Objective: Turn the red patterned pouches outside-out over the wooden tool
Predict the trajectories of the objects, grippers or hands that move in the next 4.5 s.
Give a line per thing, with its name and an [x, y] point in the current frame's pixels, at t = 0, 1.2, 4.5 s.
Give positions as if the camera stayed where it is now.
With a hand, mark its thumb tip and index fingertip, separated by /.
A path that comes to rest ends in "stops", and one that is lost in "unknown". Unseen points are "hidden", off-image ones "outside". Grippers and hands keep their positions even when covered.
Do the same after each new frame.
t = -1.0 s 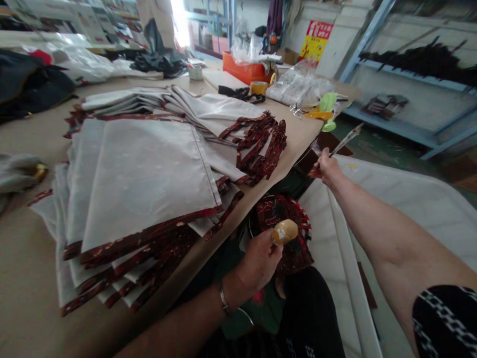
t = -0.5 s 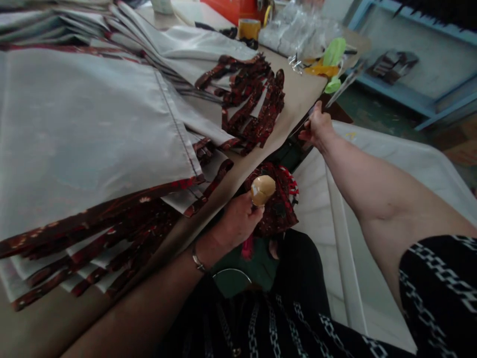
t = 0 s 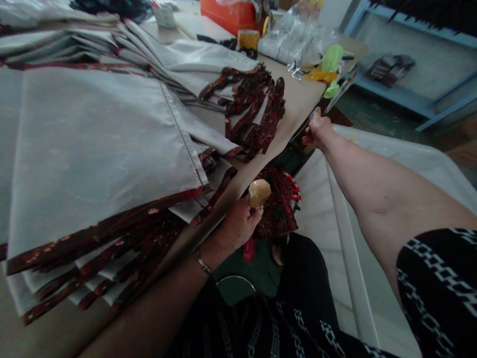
red patterned pouch with white lining: [101, 154] [105, 156] [258, 217]
long thin metal rod: [333, 100] hidden [331, 125]

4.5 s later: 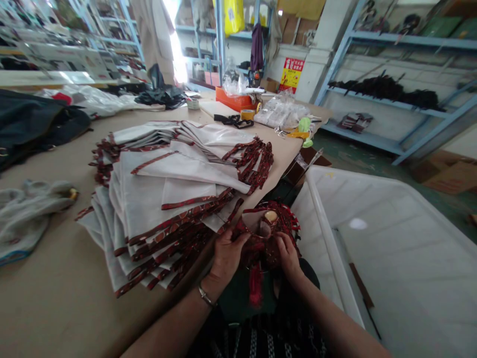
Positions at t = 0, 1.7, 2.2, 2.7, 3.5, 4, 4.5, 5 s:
red patterned pouch with white lining: [259, 237] hidden [270, 219] [274, 228] [288, 258] stops
red patterned pouch with white lining: [186, 167] [186, 167] [186, 167] [186, 167] [192, 166] [210, 191] [257, 218] hidden

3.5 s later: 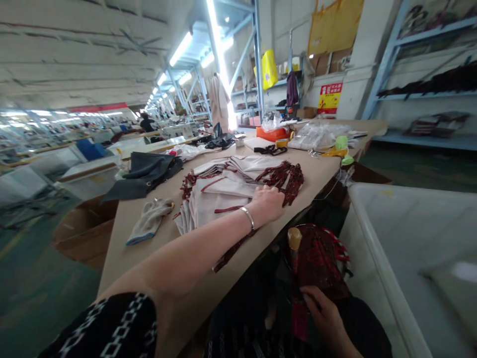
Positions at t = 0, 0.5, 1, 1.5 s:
red patterned pouch with white lining: [235, 185] [245, 202] [276, 221] hidden
left hand: [280, 207]/[278, 203] [275, 197]/[276, 202] [284, 211]/[287, 215] [281, 249]/[291, 222]
right hand: [305, 296]/[299, 293] [307, 240]/[299, 231] [257, 214]/[252, 198] unknown

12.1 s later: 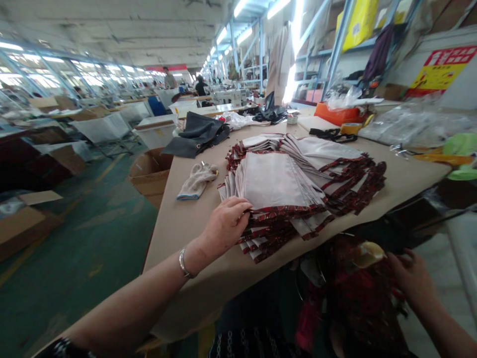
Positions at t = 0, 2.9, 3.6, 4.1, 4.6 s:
red patterned pouch with white lining: [361, 288] [379, 293] [379, 293] [379, 293] hidden
red patterned pouch with white lining: [274, 182] [355, 274] [342, 264] [355, 277] [369, 292]
left hand: [247, 213]/[255, 210] [352, 254]/[354, 255] [325, 252]/[319, 253] [298, 225]/[297, 218] [243, 209]/[252, 204]
right hand: [389, 249]/[395, 249] [349, 266]/[337, 272] [366, 273]/[362, 263] unknown

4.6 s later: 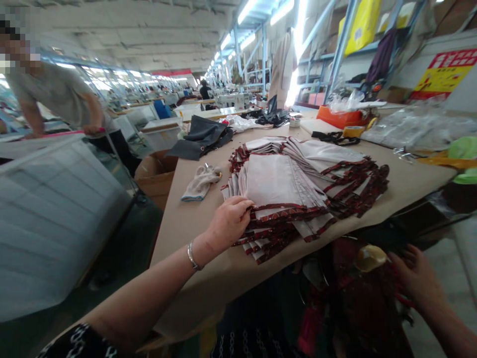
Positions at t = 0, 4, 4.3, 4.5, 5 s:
red patterned pouch with white lining: [276, 183] hidden [373, 297] [378, 304] [378, 304]
red patterned pouch with white lining: hidden [285, 183] [279, 184] [278, 183] [273, 173]
left hand: [245, 210]/[255, 205] [288, 236]/[292, 230] [264, 218]/[270, 211] [265, 213]/[271, 213] [260, 199]/[266, 202]

